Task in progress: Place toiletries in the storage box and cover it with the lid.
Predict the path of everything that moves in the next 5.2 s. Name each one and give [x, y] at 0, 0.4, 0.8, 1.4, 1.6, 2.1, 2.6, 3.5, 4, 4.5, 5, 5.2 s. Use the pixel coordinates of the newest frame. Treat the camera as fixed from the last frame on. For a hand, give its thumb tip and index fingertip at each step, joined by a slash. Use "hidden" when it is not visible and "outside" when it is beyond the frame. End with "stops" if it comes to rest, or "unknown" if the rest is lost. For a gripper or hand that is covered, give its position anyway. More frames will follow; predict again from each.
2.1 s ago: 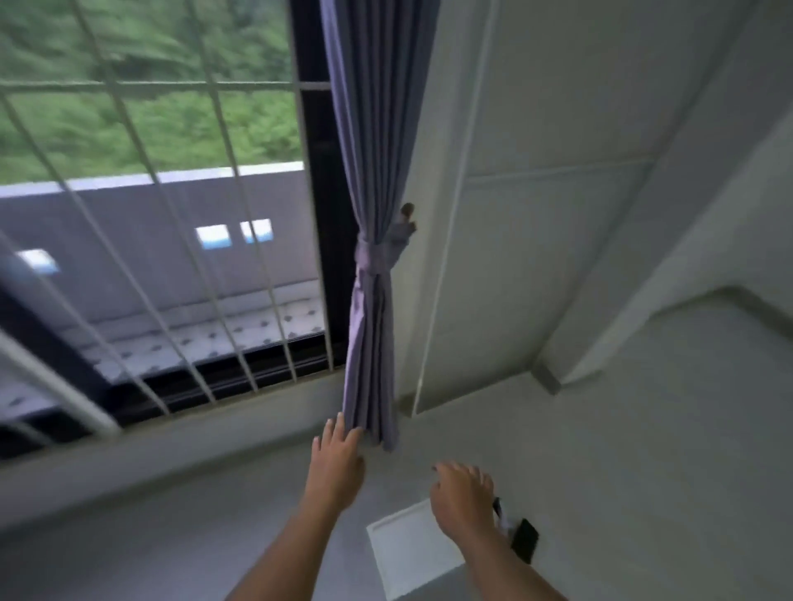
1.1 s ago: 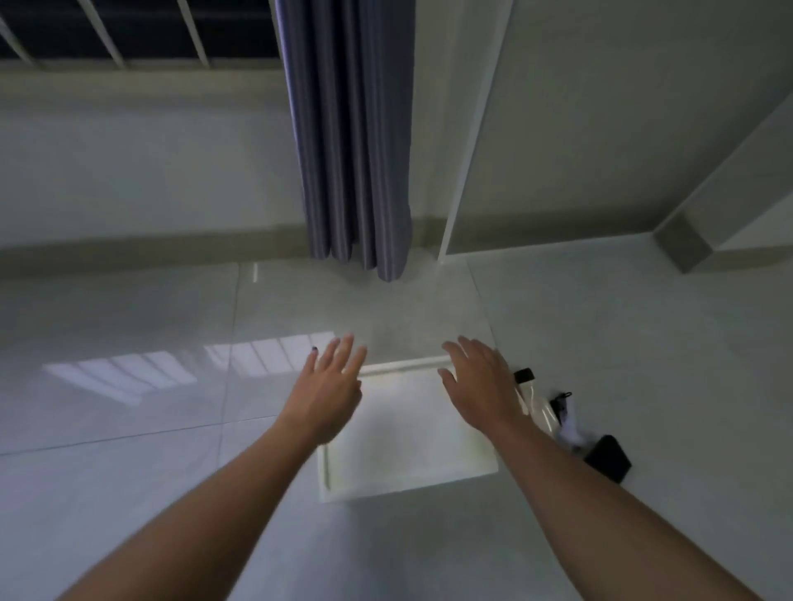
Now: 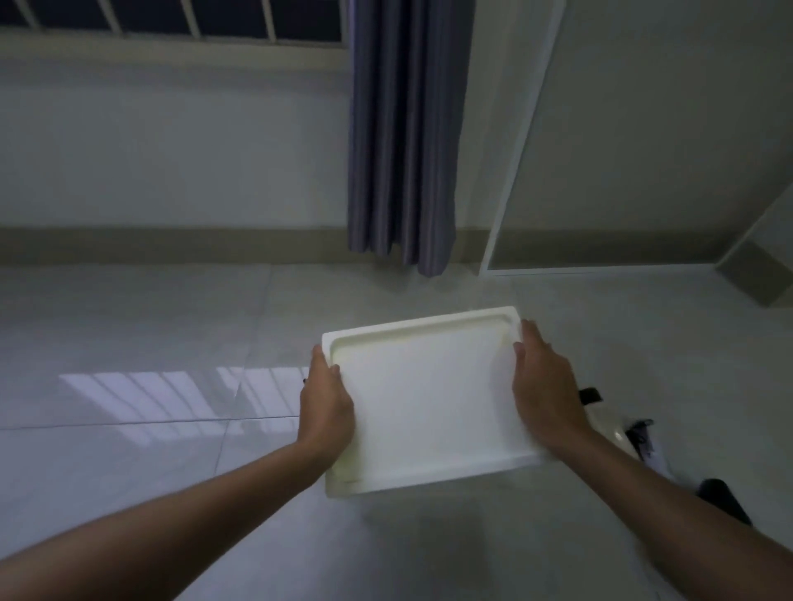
white plastic lid: [429, 399] [223, 386] [169, 487] [190, 499] [178, 506] [209, 507] stops
white bottle with red cap: [581, 429] [581, 429] [581, 429] [581, 429] [581, 429] [581, 429] [581, 429] [581, 427] [526, 324] [436, 424] [440, 439] [440, 441]
pale pink tube with black cap: [607, 424] [607, 424] [607, 424] [607, 424] [607, 424] [607, 424] [607, 424] [608, 427] [611, 341] [502, 392] [485, 425] [485, 441]
left hand: [329, 363]/[323, 337] [109, 387]/[110, 378] [73, 498]/[59, 496] [110, 483]/[99, 483] [153, 433]/[125, 415] [417, 352]/[409, 309] [582, 390]/[594, 360] [552, 427]/[580, 399] [545, 354]/[511, 317] [454, 411]/[421, 405] [450, 435]/[419, 416] [447, 435]/[416, 413]
right hand: [522, 342]/[522, 321] [299, 320]/[309, 311] [244, 423]/[260, 409] [259, 447]/[280, 424] [242, 420]/[249, 386] [575, 368]/[568, 363] [677, 438]/[676, 440] [595, 412]/[618, 379] [604, 324]/[629, 316] [510, 388]/[510, 380] [483, 436]/[474, 413] [492, 460]/[480, 435]

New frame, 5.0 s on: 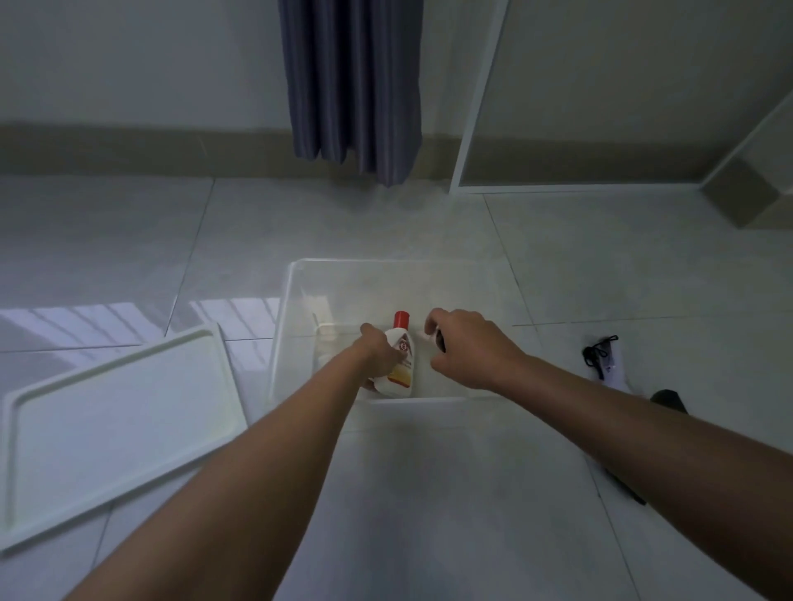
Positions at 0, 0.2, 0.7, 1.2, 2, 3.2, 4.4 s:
white bottle with red cap: [395, 359] [395, 361] [404, 361] [409, 361] [415, 363] stops
pale pink tube with black cap: [440, 341] [439, 358] [444, 348] [454, 364] stops
lavender handheld device with black cord: [612, 367] [612, 367] [612, 367] [612, 367] [612, 367] [377, 259] hidden
black case: [663, 409] [663, 409] [663, 409] [663, 409] [646, 444] [508, 283] [371, 351]
left hand: [404, 354]/[374, 337] [402, 355]/[371, 334] [409, 391]/[391, 341] [423, 369]/[400, 324] [632, 371]/[653, 348] [406, 264]/[377, 269] [344, 337]/[345, 327]
right hand: [435, 351]/[427, 328] [445, 375]/[433, 351] [429, 392]/[431, 356] [455, 314]/[450, 288] [638, 401]/[682, 417] [476, 235]/[484, 247] [366, 343]/[396, 316]

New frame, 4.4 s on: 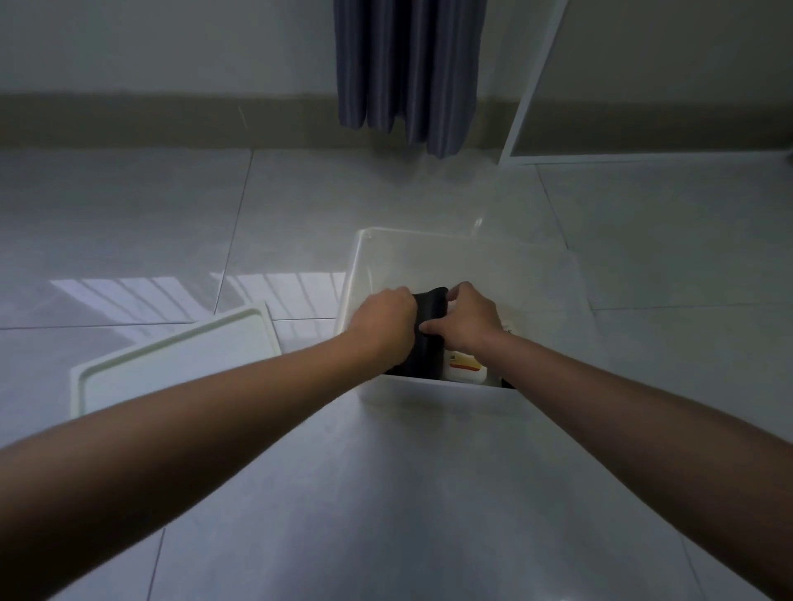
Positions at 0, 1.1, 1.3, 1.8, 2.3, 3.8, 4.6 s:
white plastic lid: [180, 372] [180, 372] [180, 372] [180, 372] [180, 372] [164, 409] [262, 218]
round pink jar: [649, 415] [649, 415] [647, 409] [656, 271] [501, 310] [491, 322] [491, 322]
left hand: [399, 320]/[398, 310] [356, 274]/[352, 266] [357, 276]/[356, 274] [357, 275]/[346, 254] [354, 276]/[342, 253] [108, 414]/[77, 425] [145, 256]/[160, 252]
right hand: [419, 327]/[448, 298] [657, 342]/[679, 323] [621, 410]/[654, 369] [642, 273]/[664, 242] [476, 317]/[496, 305] [236, 393]/[268, 345] [354, 241]/[392, 170]

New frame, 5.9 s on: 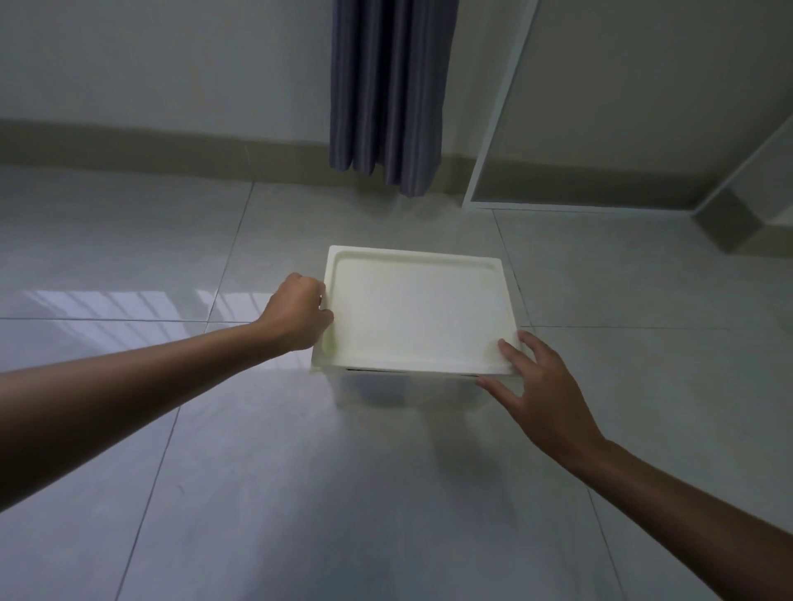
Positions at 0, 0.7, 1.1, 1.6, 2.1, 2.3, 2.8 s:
white plastic lid: [418, 311] [420, 317] [431, 304] [469, 229] [456, 188] [456, 184] [457, 180]
clear plastic storage box: [418, 385] [418, 385] [426, 374] [462, 289] [451, 239] stops
black case: hidden hidden hidden [436, 291] [428, 242] [428, 237] [432, 231]
left hand: [322, 308]/[315, 314] [370, 364]/[374, 303] [362, 363]/[372, 324] [414, 278]/[425, 243] [413, 218]/[419, 191] [412, 215]/[418, 187] [413, 216]/[404, 178]
right hand: [483, 381]/[505, 348] [461, 401]/[473, 328] [474, 371]/[480, 321] [504, 286]/[517, 245] [487, 244]/[499, 198] [488, 242]/[499, 197] [487, 231]/[504, 193]

